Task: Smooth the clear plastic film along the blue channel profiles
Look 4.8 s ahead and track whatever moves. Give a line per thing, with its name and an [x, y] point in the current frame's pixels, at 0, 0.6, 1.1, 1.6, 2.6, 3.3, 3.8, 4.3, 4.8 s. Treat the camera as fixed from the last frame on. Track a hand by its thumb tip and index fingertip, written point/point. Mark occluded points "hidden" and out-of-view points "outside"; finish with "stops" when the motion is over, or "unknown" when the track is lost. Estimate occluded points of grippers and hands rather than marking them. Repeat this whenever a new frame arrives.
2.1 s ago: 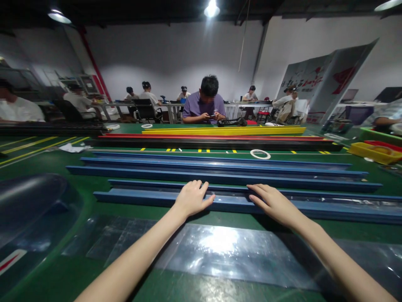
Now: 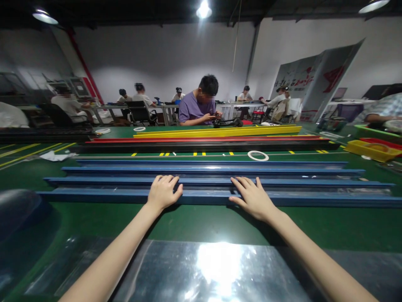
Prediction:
blue channel profile: [219, 195] [215, 186] [216, 184] [214, 184] [218, 182] stops
blue channel profile: [210, 169] [210, 169] [210, 169] [210, 169] [210, 158] [211, 157] [217, 150] [230, 150] [265, 189]
left hand: [181, 184]/[180, 179] [178, 178]/[178, 174] [176, 177]/[177, 173] [180, 177]/[179, 173] [208, 161]/[200, 155] [209, 160]/[201, 156] [206, 160]/[199, 150] [223, 162]/[213, 145] [279, 202]/[246, 173]
right hand: [230, 197]/[231, 178] [224, 187]/[227, 172] [223, 188]/[225, 172] [223, 188]/[226, 172] [225, 163]/[229, 157] [225, 160]/[232, 158] [226, 160]/[233, 148] [253, 164]/[261, 147] [313, 197]/[317, 173]

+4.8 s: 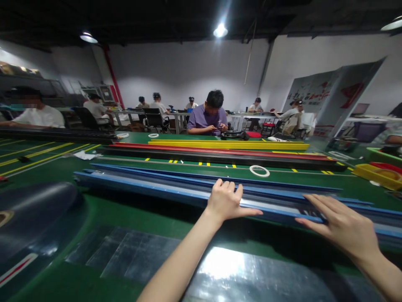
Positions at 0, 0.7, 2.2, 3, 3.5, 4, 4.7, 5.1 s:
blue channel profile: [251, 204] [260, 238] [219, 211] [215, 210] [213, 209] [207, 208] [192, 204] [190, 207]
left hand: [263, 217]/[241, 188] [299, 260]/[261, 226] [199, 214]/[193, 195] [196, 210]/[192, 192] [197, 210]/[192, 192] [192, 208]/[189, 190] [173, 205]/[171, 188] [172, 208]/[169, 190]
right hand: [297, 217]/[305, 195] [332, 259]/[333, 232] [224, 217]/[235, 206] [225, 215]/[234, 204] [226, 214]/[233, 202] [221, 212]/[229, 201] [198, 208]/[209, 200] [197, 211]/[208, 203]

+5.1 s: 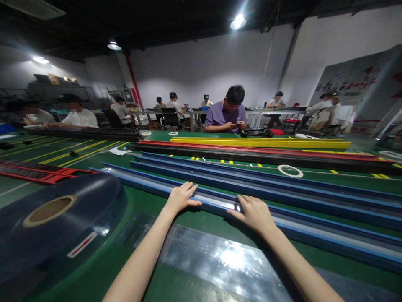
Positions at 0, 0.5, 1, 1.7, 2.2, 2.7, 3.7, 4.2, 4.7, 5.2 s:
blue channel profile: [223, 205] [217, 201] [209, 199] [187, 193] [169, 186] [154, 183] [156, 186] stops
clear plastic film strip: [242, 264] [242, 264] [242, 264] [242, 264] [242, 264] [242, 264] [264, 266] [257, 265] [256, 260] [258, 229]
left hand: [201, 204]/[198, 187] [191, 198]/[189, 183] [195, 198]/[199, 187] [215, 198]/[217, 192] [200, 192]/[203, 187] [180, 183]/[181, 184] [214, 267]/[222, 238] [217, 265]/[220, 238] [215, 247]/[217, 230] [202, 194]/[205, 196]
right hand: [229, 209]/[239, 202] [265, 213]/[265, 202] [273, 208]/[275, 207] [242, 205]/[245, 200] [274, 207]/[278, 209] [237, 202]/[243, 204] [265, 272]/[265, 251] [271, 283]/[269, 252] [277, 258]/[274, 255] [275, 240]/[263, 226]

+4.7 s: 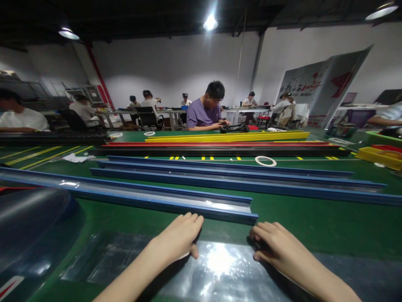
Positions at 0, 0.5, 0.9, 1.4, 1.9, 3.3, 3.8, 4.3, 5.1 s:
clear plastic film strip: [236, 263] [232, 229] [228, 220] [232, 216] [228, 213] [213, 207] [211, 206] [206, 204] [180, 202]
left hand: [196, 253]/[198, 232] [178, 195]/[182, 197] [157, 185]/[164, 183] [218, 230]/[228, 218] [204, 216]/[206, 202] [205, 219]/[210, 207] [210, 223]/[218, 211] stops
right hand: [259, 250]/[256, 247] [256, 232]/[243, 219] [254, 230]/[246, 219] [248, 235]/[240, 211] [283, 221]/[266, 209] [254, 229]/[248, 212] [249, 236]/[240, 214] [251, 237]/[239, 217] [260, 223]/[252, 214]

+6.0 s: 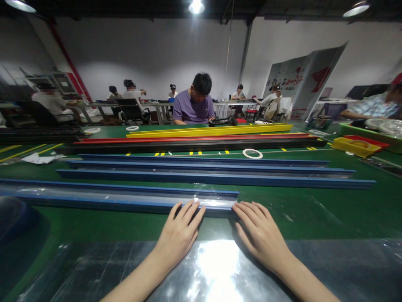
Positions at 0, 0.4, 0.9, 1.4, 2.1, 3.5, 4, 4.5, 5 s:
clear plastic film strip: [144, 199] [140, 199] [131, 198] [125, 198] [118, 197] [94, 195] [95, 195] [101, 194] [103, 194]
left hand: [197, 224]/[206, 209] [195, 225]/[206, 210] [194, 221]/[201, 206] [195, 222]/[201, 208] [192, 219]/[198, 205] [198, 213]/[203, 205] [208, 210]/[209, 203] stops
right hand: [239, 223]/[231, 209] [235, 231]/[227, 211] [235, 228]/[228, 211] [235, 230]/[228, 210] [237, 232]/[227, 215] [244, 219]/[235, 206] [243, 215]/[233, 204] [244, 215]/[235, 206] [245, 218]/[235, 205]

